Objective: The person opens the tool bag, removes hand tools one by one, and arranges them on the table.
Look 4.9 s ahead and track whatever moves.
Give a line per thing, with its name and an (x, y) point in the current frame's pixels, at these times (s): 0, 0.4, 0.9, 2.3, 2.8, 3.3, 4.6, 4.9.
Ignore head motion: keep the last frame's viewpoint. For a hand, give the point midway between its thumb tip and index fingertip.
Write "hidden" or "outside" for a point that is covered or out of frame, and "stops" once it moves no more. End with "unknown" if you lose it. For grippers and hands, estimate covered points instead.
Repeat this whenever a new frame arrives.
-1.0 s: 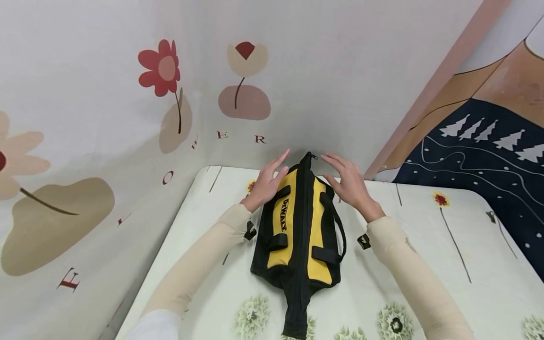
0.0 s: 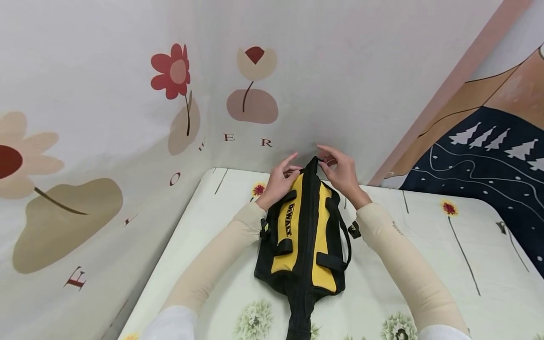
left hand: (291, 162) (292, 163) (290, 162) (287, 160) (287, 161) (284, 160) (271, 200) (262, 201)
right hand: (311, 154) (311, 150) (307, 158) (308, 278) (306, 296) (328, 247) (338, 245) (346, 247)

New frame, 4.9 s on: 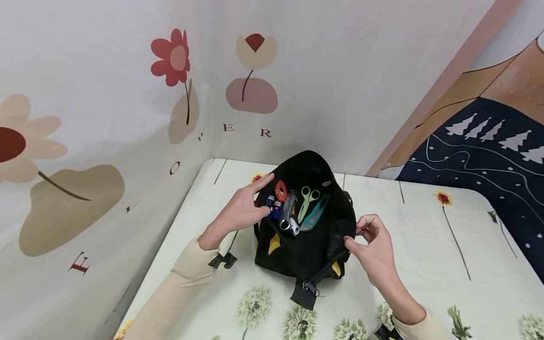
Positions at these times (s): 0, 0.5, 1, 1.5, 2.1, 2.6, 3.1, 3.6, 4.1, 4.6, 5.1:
right hand: (345, 236) (350, 234) (347, 223) (334, 184) (295, 169) (287, 183) (286, 192) (283, 198) (279, 199) (278, 204) (281, 203)

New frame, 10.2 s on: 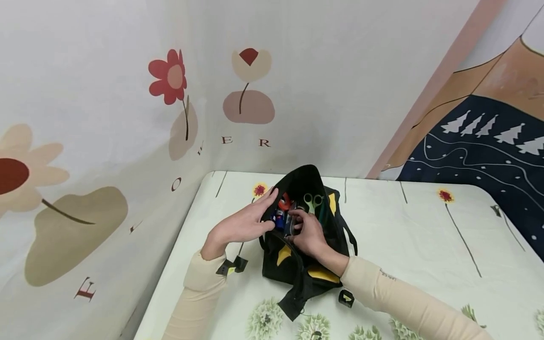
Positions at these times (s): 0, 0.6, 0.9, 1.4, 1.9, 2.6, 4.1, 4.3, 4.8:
white and gray folding saw: (290, 224) (293, 217) (292, 214) (295, 211) (303, 208) (331, 203) (370, 211) (371, 214) (369, 223)
right hand: (281, 226) (289, 215) (290, 214) (292, 213) (300, 210) (329, 206) (369, 213) (369, 216) (366, 225)

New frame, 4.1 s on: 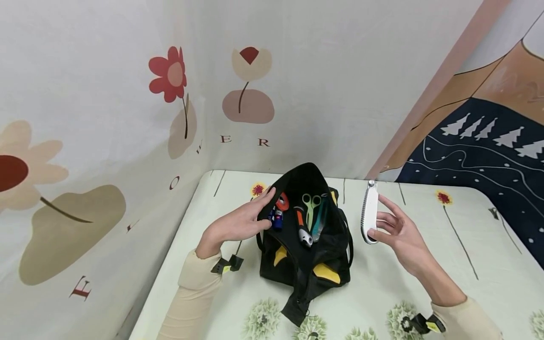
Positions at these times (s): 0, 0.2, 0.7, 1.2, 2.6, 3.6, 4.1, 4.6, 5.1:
white and gray folding saw: (370, 212) (370, 215) (367, 224) (366, 228) (362, 235) stops
right hand: (368, 214) (368, 217) (364, 226) (362, 230) (359, 240) (361, 217) (351, 206) (334, 201) (313, 202)

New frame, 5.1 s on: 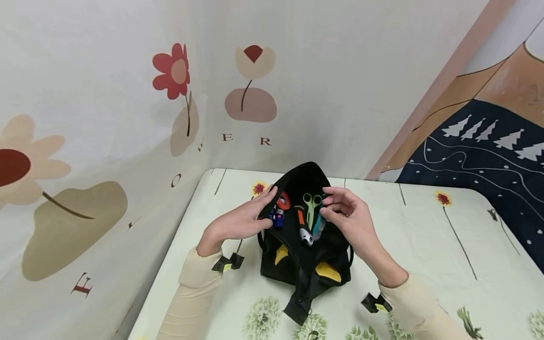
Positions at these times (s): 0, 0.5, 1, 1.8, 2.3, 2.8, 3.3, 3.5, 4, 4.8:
right hand: (316, 201) (295, 206) (290, 208) (290, 217) (290, 218) (291, 218) (292, 221) stops

